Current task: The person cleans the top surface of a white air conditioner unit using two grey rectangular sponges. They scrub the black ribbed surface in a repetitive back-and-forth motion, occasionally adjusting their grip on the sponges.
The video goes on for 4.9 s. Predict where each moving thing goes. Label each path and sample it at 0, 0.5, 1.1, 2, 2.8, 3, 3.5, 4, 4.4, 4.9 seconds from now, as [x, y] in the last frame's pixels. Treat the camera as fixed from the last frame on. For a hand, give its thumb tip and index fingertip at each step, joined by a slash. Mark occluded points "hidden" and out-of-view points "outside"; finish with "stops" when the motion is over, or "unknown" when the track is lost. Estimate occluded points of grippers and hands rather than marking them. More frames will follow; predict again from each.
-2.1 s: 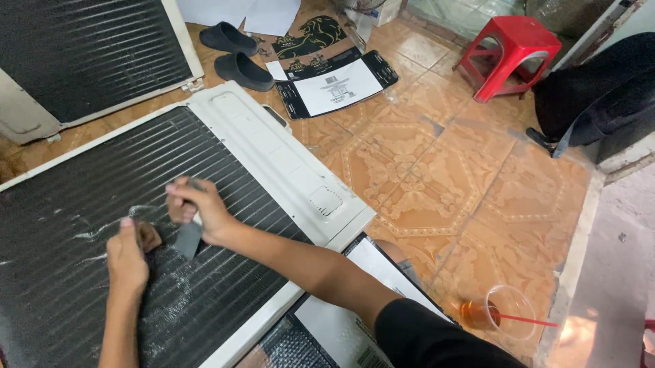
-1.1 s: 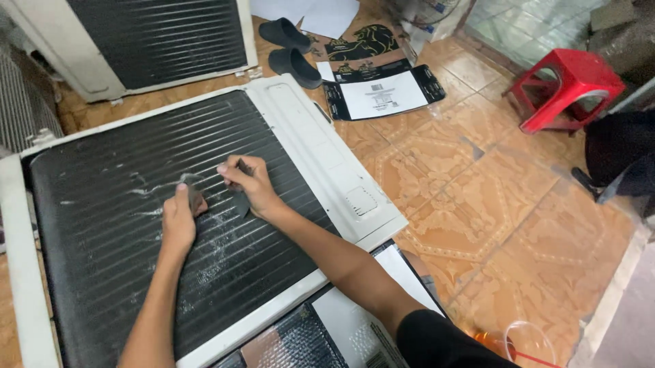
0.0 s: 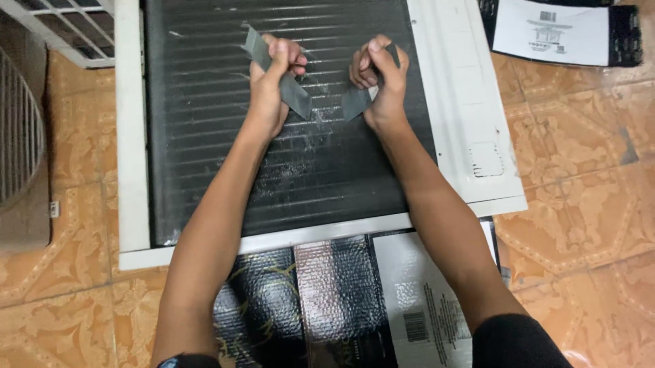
grey rectangular sponge strip: [276, 72] [285, 81] [292, 90] [293, 90] [314, 82] [316, 83] [313, 83] [319, 87] stops
grey sponge strip with white patch: [369, 88] [369, 88] [363, 90] [347, 93] [350, 96] stops
left hand: [281, 45]/[281, 55] [295, 62]/[281, 65] [304, 75]/[288, 75] [307, 83]/[296, 77] [327, 99]/[326, 78] [331, 99]/[328, 80] [326, 93]/[328, 75] [335, 97]/[333, 81] [335, 94]/[333, 67] [333, 91]/[330, 64]
right hand: [372, 46]/[366, 66] [394, 41]/[371, 62] [381, 51]/[364, 62] [355, 57]/[350, 75] [342, 60]/[337, 69] stops

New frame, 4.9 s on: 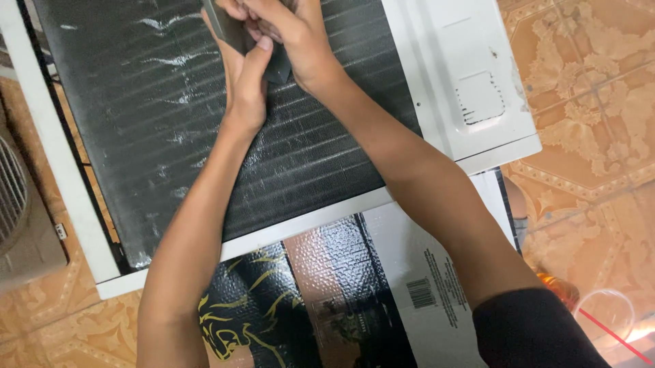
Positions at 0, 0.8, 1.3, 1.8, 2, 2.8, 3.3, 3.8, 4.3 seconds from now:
grey rectangular sponge strip: [237, 37] [235, 43] [239, 35] [243, 39] [245, 39] [191, 42] [143, 27] [144, 64] [146, 64]
grey sponge strip with white patch: [283, 51] [278, 37] [280, 31] [280, 21] [284, 22] [311, 24] [312, 16] outside outside
left hand: [261, 44]/[246, 5] [264, 45]/[243, 15] [270, 47]/[251, 14] [284, 54]/[268, 21] [284, 56]/[266, 25] [215, 39]/[202, 17] [166, 9]/outside [101, 17]/[146, 34] [112, 14]/[143, 40]
right hand: outside/[248, 17] [243, 1]/[254, 21] outside/[263, 21] [239, 17]/[267, 36] [243, 17]/[270, 40] outside outside outside outside

